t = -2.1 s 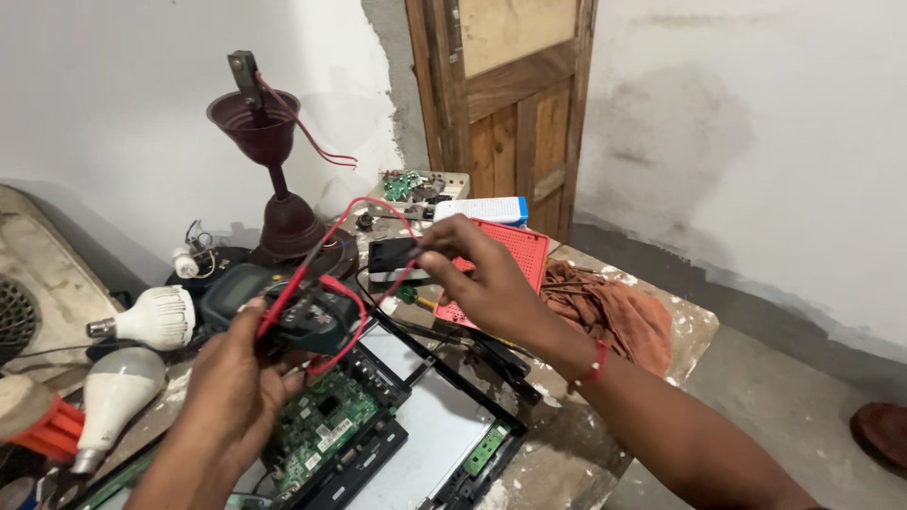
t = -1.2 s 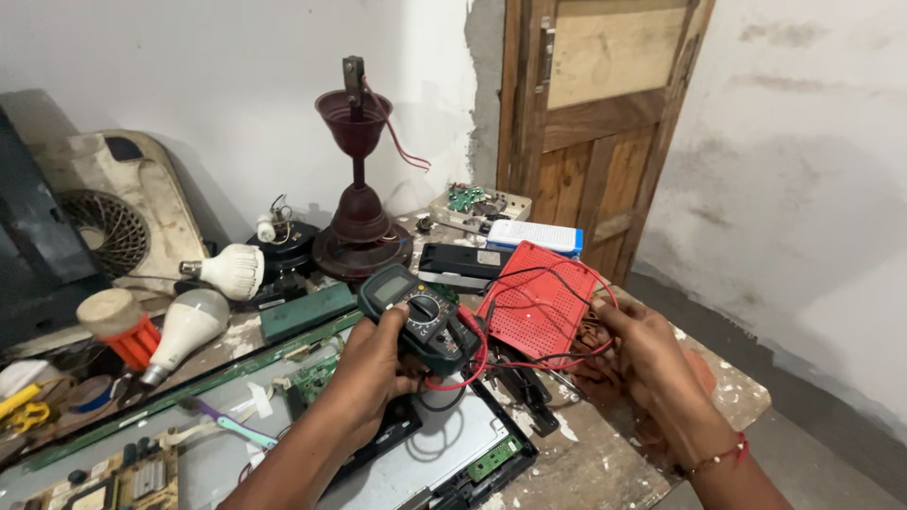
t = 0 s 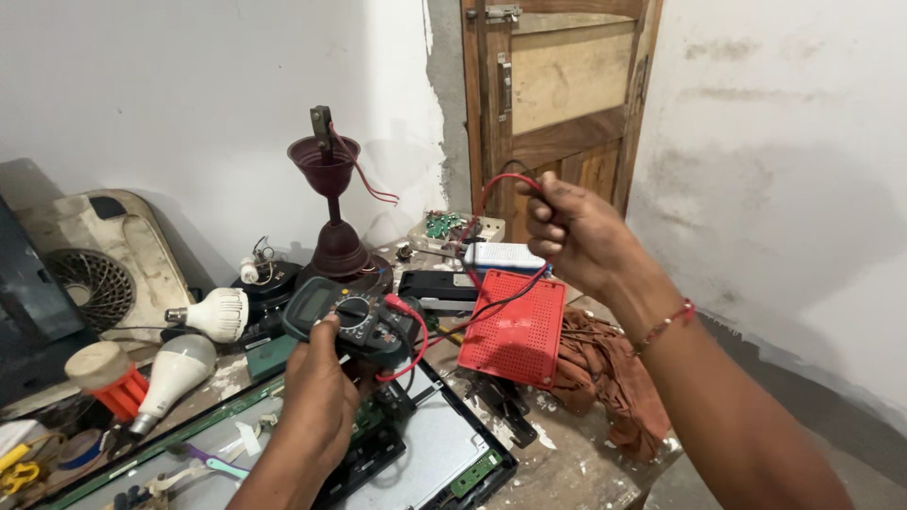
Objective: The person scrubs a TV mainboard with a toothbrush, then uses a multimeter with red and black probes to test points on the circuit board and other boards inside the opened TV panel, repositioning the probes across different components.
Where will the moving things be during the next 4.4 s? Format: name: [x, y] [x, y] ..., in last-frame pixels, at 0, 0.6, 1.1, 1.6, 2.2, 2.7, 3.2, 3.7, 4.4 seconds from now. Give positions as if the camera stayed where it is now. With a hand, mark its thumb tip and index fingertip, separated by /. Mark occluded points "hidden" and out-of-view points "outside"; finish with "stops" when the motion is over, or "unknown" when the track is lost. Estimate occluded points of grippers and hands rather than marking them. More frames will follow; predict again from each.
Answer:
dark green digital multimeter: [351, 320] [477, 344] [438, 364] [294, 333] [100, 398] outside outside outside outside
red test probe with lead: [473, 276] [597, 304] [604, 339] [573, 349] hidden hidden hidden [470, 232] [385, 231]
black test probe with lead: hidden [655, 302] [666, 250] [606, 315] [559, 366] [577, 348] [521, 325] [468, 304] [415, 247]
left hand: [331, 318]/[355, 322] [460, 336]/[478, 348] [419, 356]/[429, 360] [264, 328]/[294, 331] [53, 400]/[95, 389] outside outside outside outside
right hand: [552, 176]/[532, 196] [701, 200]/[672, 219] [672, 261]/[652, 269] [632, 236]/[619, 241] [581, 211]/[571, 220] [558, 223]/[545, 248] [521, 219]/[511, 225] [519, 201]/[484, 212] [391, 267]/[382, 282]

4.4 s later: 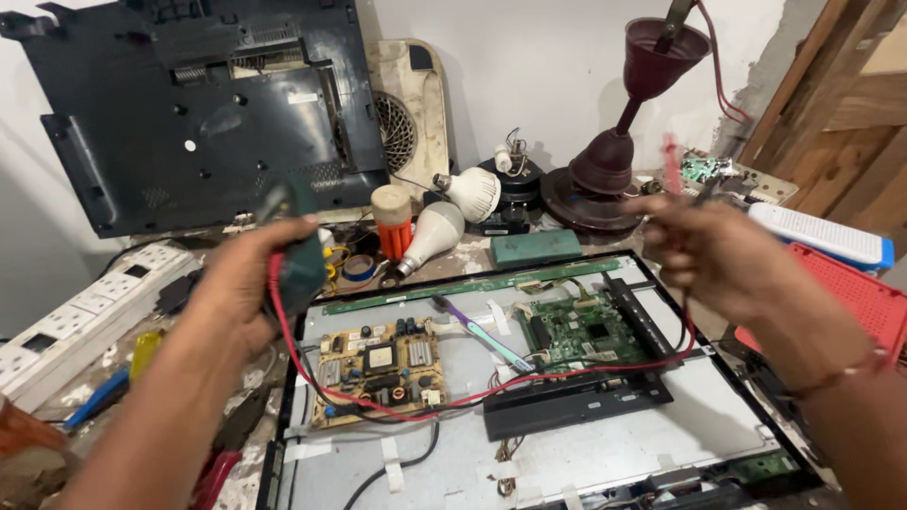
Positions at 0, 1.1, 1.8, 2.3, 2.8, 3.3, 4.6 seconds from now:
dark green digital multimeter: [291, 252] [345, 286] [457, 291] [464, 272] [483, 236] stops
red test probe with lead: [672, 166] [495, 324] [590, 257] [599, 273] [620, 255] [609, 258] [600, 236]
black test probe with lead: [701, 195] [497, 341] [617, 258] [605, 279] [629, 261] [618, 266] [609, 241]
purple and light blue toothbrush: [483, 334] [483, 334] [548, 292] [599, 258] [628, 227] [612, 231] [619, 255]
left hand: [309, 224]/[305, 233] [379, 268]/[373, 275] [476, 310]/[447, 276] [471, 293]/[441, 262] [479, 266]/[460, 233] [485, 266]/[459, 240] [437, 268]/[413, 256]
right hand: [660, 209]/[638, 221] [510, 357]/[530, 346] [615, 276]/[624, 287] [612, 294]/[624, 309] [636, 277]/[651, 294] [625, 281]/[625, 290] [639, 258]/[654, 283]

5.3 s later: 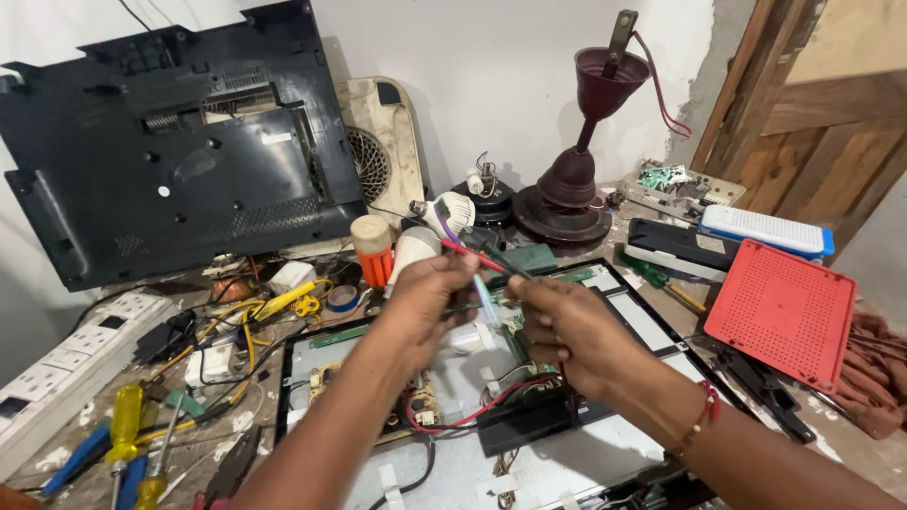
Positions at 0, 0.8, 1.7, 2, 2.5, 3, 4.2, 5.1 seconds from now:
dark green digital multimeter: [461, 257] [461, 257] [461, 257] [461, 257] [461, 257] [461, 257] [449, 261] [429, 200]
red test probe with lead: [472, 255] [513, 249] [488, 241] [439, 231] [369, 249] [413, 250] [425, 255] [378, 204]
black test probe with lead: [499, 262] [525, 245] [499, 234] [454, 237] [385, 258] hidden [430, 262] [386, 213]
purple and light blue toothbrush: [475, 276] [403, 259] hidden hidden hidden hidden hidden [400, 272]
left hand: [473, 261]/[480, 271] [387, 288]/[383, 279] [422, 247]/[406, 257] [438, 224]/[470, 282] [401, 261]/[417, 272] [414, 269]/[412, 272] [438, 270]/[442, 278] [405, 214]/[405, 217]
right hand: [517, 282]/[524, 300] [545, 262]/[528, 283] [518, 251]/[500, 277] [475, 248]/[464, 277] [472, 278]/[474, 293] [475, 273]/[489, 285] [453, 262]/[468, 261] [430, 214]/[444, 217]

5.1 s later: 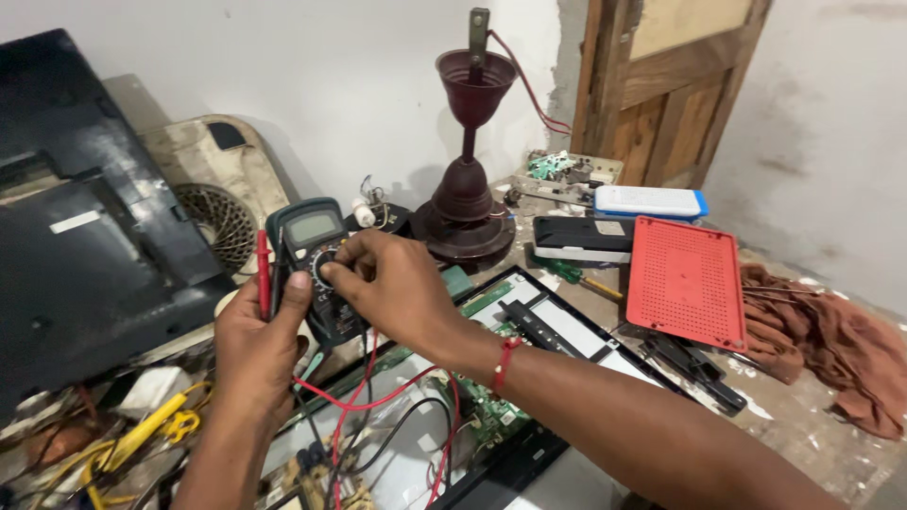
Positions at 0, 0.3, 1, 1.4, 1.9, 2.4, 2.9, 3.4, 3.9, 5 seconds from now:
dark green digital multimeter: [322, 272] [329, 278] [327, 283] [322, 286] [329, 291] [324, 289] [323, 281] [307, 274] [315, 276] [366, 297]
red test probe with lead: [264, 272] [272, 273] [278, 282] [275, 285] [289, 291] [280, 281] [264, 277] [238, 264] [242, 269] [298, 314]
black test probe with lead: [278, 280] [284, 285] [293, 290] [290, 290] [304, 294] [296, 286] [280, 272] [250, 271] [253, 278] [309, 314]
left hand: [301, 276]/[303, 277] [315, 279]/[320, 280] [319, 285]/[323, 290] [313, 286]/[322, 287] [322, 293]/[323, 283] [316, 286]/[325, 299] [300, 279]/[310, 281] [270, 278]/[280, 270] [277, 281]/[285, 281] [318, 318]/[329, 320]
right hand: [332, 271]/[349, 268] [340, 273]/[357, 263] [338, 287]/[362, 277] [335, 291]/[355, 274] [343, 293]/[368, 288] [342, 296]/[360, 279] [345, 269]/[367, 261] [337, 263]/[336, 261] [339, 264]/[338, 263] [378, 285]/[388, 297]

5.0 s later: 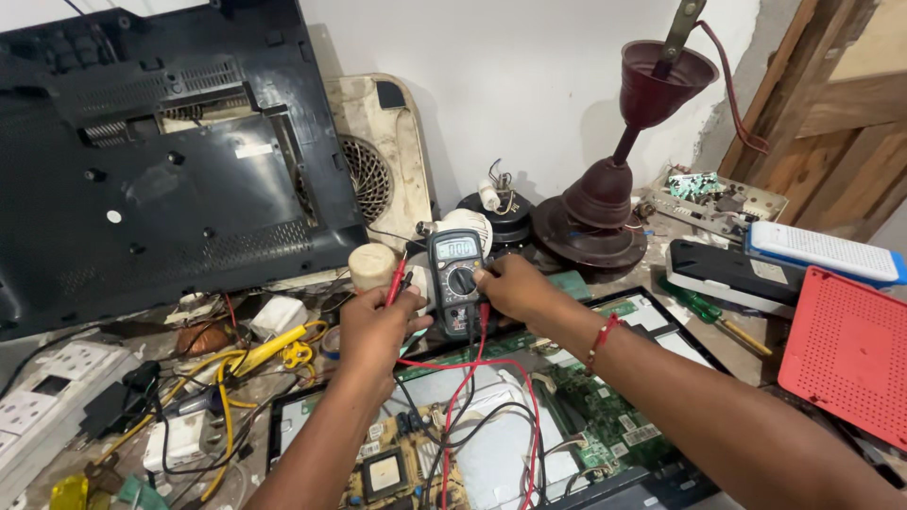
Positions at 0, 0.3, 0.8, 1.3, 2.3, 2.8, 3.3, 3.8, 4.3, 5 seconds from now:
red test probe with lead: [395, 282] [395, 286] [395, 290] [371, 283] [362, 387] [527, 252] [620, 236] [552, 274] [488, 338] [534, 310]
black test probe with lead: [405, 285] [405, 289] [405, 292] [383, 286] [387, 383] [548, 239] [657, 201] [567, 272] [501, 337] [548, 307]
left hand: [413, 291]/[421, 295] [409, 294]/[418, 301] [409, 298]/[418, 302] [376, 298]/[392, 300] [395, 384]/[416, 399] outside/[602, 472] [507, 410]/[520, 403] [488, 446]/[502, 429] [362, 402]/[377, 381] outside/[450, 352]
right hand: [473, 272]/[477, 287] [473, 272]/[477, 277] [472, 276]/[478, 288] [487, 267]/[493, 263] [433, 468]/[425, 436] [569, 271]/[528, 253] [646, 221]/[615, 203] [556, 290]/[543, 255] [504, 355]/[481, 331] [548, 321]/[528, 299]

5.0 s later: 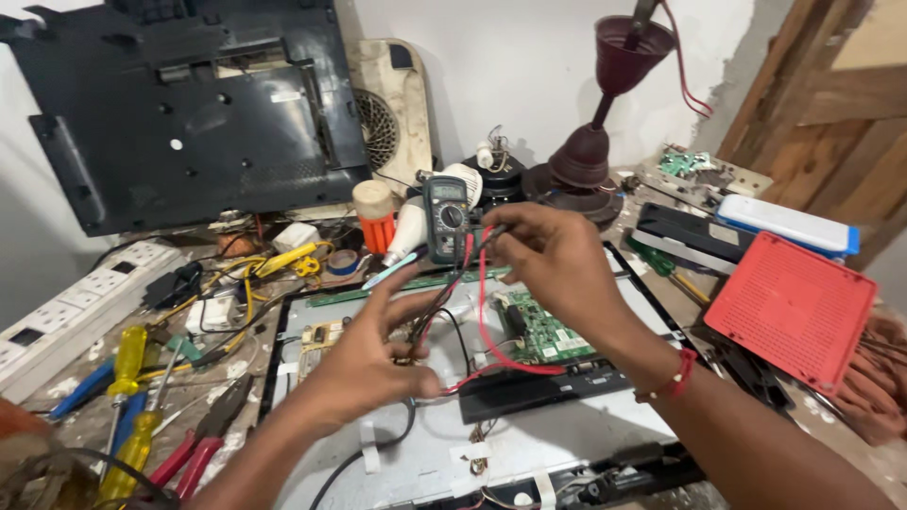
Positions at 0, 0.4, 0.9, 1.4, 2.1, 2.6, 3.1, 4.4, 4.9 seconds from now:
red test probe with lead: [488, 232] [517, 216] [520, 213] [531, 219] [490, 277] [478, 280] [465, 266] [463, 306] [487, 309]
black test probe with lead: [499, 231] [530, 213] [533, 210] [539, 212] [503, 276] [468, 280] [457, 267] [574, 304] [589, 297]
left hand: [446, 396]/[423, 268] [499, 401]/[452, 267] [507, 350]/[500, 335] [465, 331]/[463, 336] [373, 449]/[393, 436] [441, 340]/[444, 275] [433, 309]/[445, 264] [462, 319]/[455, 303] [483, 324]/[478, 306]
right hand: [496, 241]/[484, 224] [526, 219]/[514, 209] [531, 217]/[518, 208] [530, 215]/[521, 213] [503, 285]/[483, 270] [488, 339]/[456, 313] [454, 321]/[439, 300] [565, 321]/[557, 291] [581, 311]/[576, 284]

